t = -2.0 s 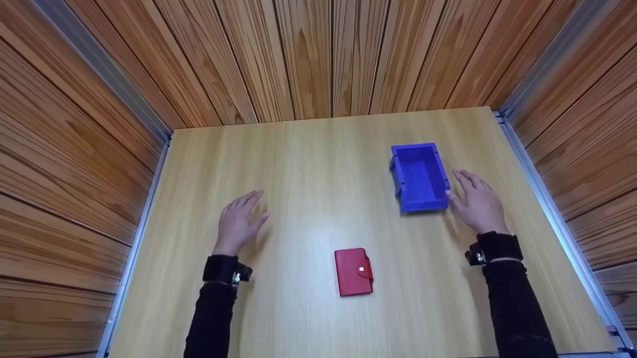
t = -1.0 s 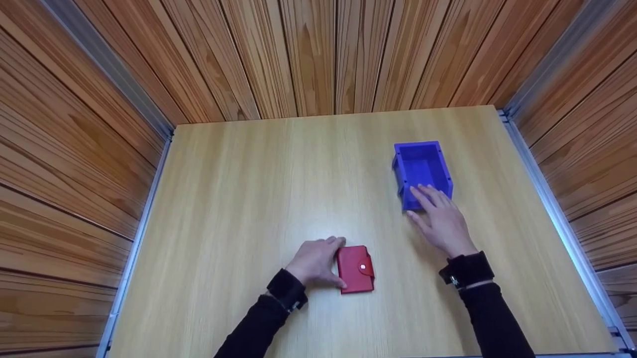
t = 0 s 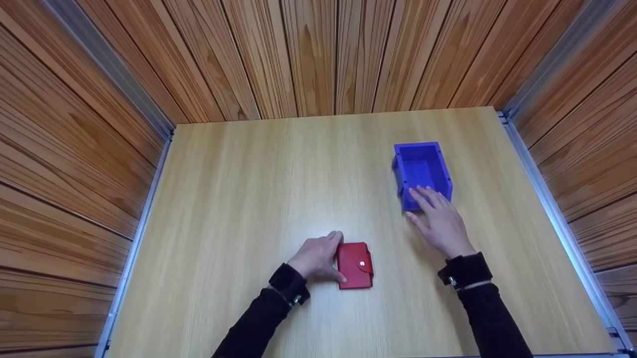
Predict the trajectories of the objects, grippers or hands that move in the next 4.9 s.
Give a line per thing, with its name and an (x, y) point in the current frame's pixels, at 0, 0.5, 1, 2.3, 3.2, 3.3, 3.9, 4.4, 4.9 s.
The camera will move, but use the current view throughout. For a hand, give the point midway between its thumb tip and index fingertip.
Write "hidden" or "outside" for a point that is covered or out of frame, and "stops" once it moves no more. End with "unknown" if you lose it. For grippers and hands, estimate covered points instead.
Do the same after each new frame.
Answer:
red card holder wallet: (354, 266) (351, 245) (351, 238) (355, 233) (363, 230) (363, 232) (360, 231) (356, 233) (355, 233)
left hand: (348, 264) (346, 245) (346, 237) (356, 219) (368, 217) (366, 219) (359, 218) (352, 220) (350, 221)
right hand: (414, 204) (402, 209) (365, 234) (368, 234) (381, 233) (387, 235) stops

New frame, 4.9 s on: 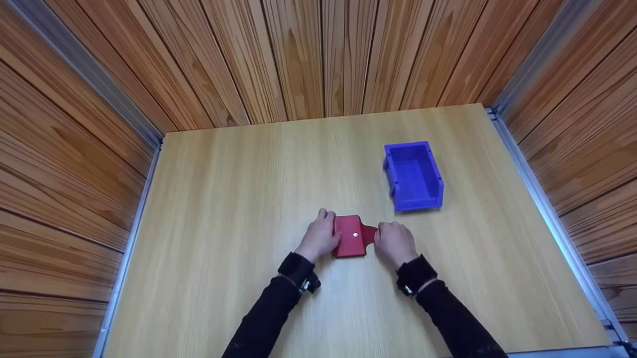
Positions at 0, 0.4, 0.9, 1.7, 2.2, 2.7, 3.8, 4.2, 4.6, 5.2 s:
red card holder wallet: (348, 236) (353, 236) (353, 235) (340, 236) stops
left hand: (343, 224) (366, 226) (362, 225) (327, 226) (316, 224) (315, 231) (322, 234) (339, 232) (361, 234) (361, 233)
right hand: (385, 236) (387, 236) (386, 236) (386, 236) (385, 236) (385, 235) (365, 232) stops

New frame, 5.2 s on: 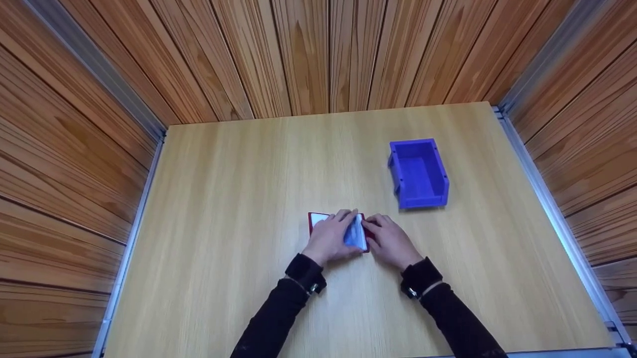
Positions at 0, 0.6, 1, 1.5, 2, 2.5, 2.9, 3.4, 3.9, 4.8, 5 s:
shiny blue card: (351, 234) (344, 232) (334, 228) (326, 229) (322, 233) stops
left hand: (365, 230) (360, 231) (351, 225) (339, 222) (324, 225) (320, 230) (321, 236) stops

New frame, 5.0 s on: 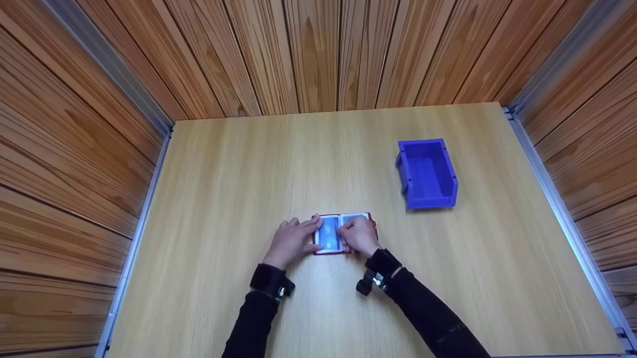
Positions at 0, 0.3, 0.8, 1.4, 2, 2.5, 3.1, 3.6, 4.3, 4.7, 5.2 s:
shiny blue card: (328, 234) (329, 234) (329, 234) (332, 234) (339, 233) (344, 233) (348, 232) (355, 218) (413, 172) (433, 167) (429, 171)
right hand: (343, 233) (345, 233) (342, 234) (344, 234) (352, 233) (358, 233) (361, 232) (372, 217) (428, 175) (448, 172) (443, 175)

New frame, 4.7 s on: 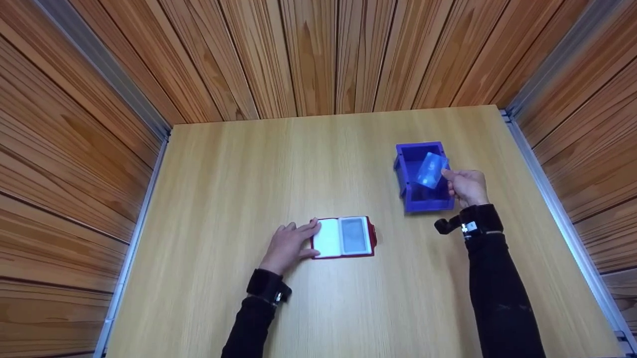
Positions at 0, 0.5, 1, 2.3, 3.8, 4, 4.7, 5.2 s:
shiny blue card: (431, 170) (427, 175) (421, 183) stops
right hand: (446, 175) (441, 178) (436, 184) (437, 191) (360, 234) stops

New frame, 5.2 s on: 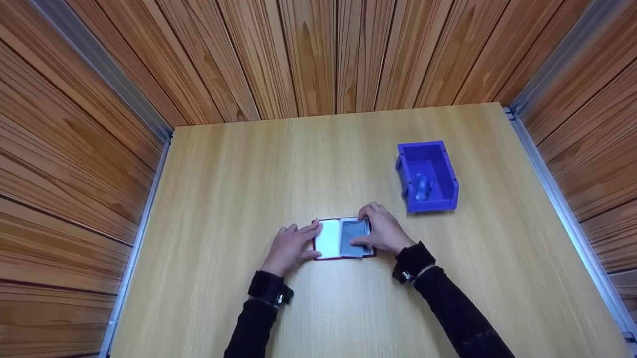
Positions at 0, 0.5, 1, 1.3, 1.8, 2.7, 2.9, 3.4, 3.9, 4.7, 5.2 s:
dark gray card: (353, 238) (352, 235) (345, 238) (340, 238) (331, 238) stops
right hand: (360, 233) (359, 224) (350, 226) (345, 230) (341, 236) (343, 235) (345, 235) (356, 224) (351, 235) stops

